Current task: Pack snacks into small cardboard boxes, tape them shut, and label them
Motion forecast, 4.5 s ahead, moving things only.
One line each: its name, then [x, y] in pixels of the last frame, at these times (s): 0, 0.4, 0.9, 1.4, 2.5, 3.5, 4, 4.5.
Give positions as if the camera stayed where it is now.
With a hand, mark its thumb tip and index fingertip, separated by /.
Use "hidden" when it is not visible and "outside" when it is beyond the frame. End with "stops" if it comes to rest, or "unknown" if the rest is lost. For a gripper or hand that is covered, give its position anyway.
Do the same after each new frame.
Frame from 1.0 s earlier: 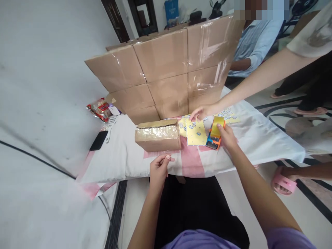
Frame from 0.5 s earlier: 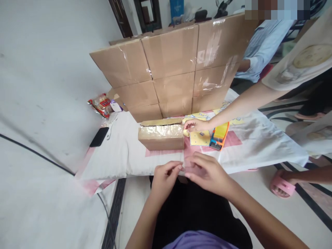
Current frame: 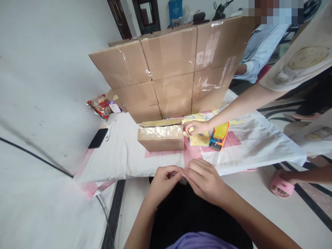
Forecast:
left hand: [181, 170]/[183, 170] [152, 137]/[152, 131] [153, 136]/[154, 128] [154, 137]/[155, 128] [159, 141]/[160, 134] [166, 141]/[167, 134] stops
right hand: [188, 175]/[187, 182] [196, 159]/[197, 164] [157, 123]/[158, 124] [159, 127]/[158, 129] [159, 126]/[158, 129] [196, 119]/[193, 119] [201, 130]/[197, 128] [204, 138]/[199, 133]

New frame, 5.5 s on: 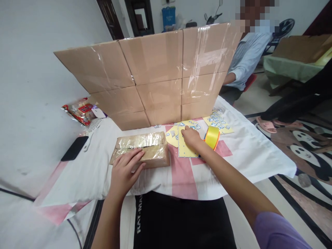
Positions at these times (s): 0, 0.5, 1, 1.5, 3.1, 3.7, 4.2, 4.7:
small taped cardboard box: [141, 150] [142, 151] [146, 147] [151, 143] [142, 149] stops
small white and blue label sticker: hidden [177, 137] [177, 141] [172, 154] [170, 150] [168, 153] stops
left hand: [142, 162]/[145, 152] [142, 162]/[145, 152] [144, 162]/[146, 152] [168, 155]/[172, 155] [124, 143]/[121, 145] stops
right hand: [185, 137]/[182, 137] [180, 134]/[180, 135] [177, 141]/[178, 140] [175, 153]/[175, 153] [174, 148]/[172, 152] [171, 152]/[170, 155] [170, 152]/[169, 154] [168, 152]/[169, 152]

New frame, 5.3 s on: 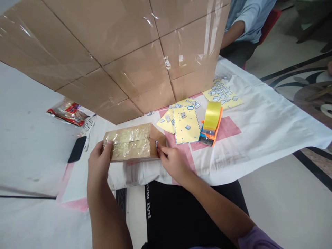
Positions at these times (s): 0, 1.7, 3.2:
small white and blue label sticker: [157, 145] [167, 145] [159, 146]
right hand: [159, 151]/[155, 153] [172, 140]/[169, 140] [161, 143]/[167, 150]

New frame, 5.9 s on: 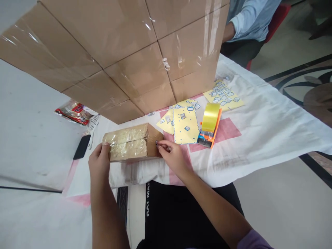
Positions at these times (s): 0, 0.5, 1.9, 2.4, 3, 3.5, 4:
small taped cardboard box: [133, 143] [132, 144] [130, 161] [322, 39] [252, 53] [236, 50] [205, 58]
small white and blue label sticker: [157, 143] [157, 144] [165, 158] hidden hidden [236, 64] [204, 65]
left hand: [107, 145]/[110, 149] [107, 145]/[110, 149] [88, 168]/[95, 158] [135, 164]/[135, 161] [136, 164]/[137, 163] unknown
right hand: [158, 147]/[156, 143] [160, 148]/[156, 145] [154, 174]/[169, 129] [313, 101]/outside [245, 71]/[299, 40] [221, 68]/[257, 48] [185, 174]/[178, 170]

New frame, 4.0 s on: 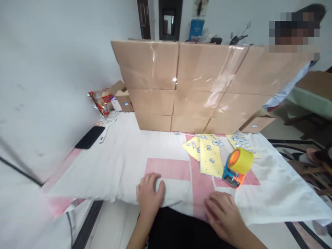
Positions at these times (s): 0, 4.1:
red and clear rice cracker bag: [102, 101] [128, 126]
left hand: [161, 183]/[160, 178] [98, 81]/[34, 35]

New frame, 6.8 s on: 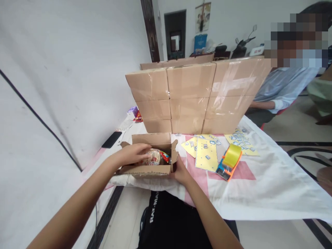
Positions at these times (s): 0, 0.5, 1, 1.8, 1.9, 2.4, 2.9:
red and clear rice cracker bag: [155, 157] [155, 158] [155, 158] [150, 151] [150, 151] hidden hidden
left hand: [151, 158]/[155, 148] [149, 161]/[153, 150] [160, 166]/[165, 158] [129, 161]/[128, 157] [131, 161]/[124, 152] [156, 173]/[157, 159] [157, 172]/[160, 160]

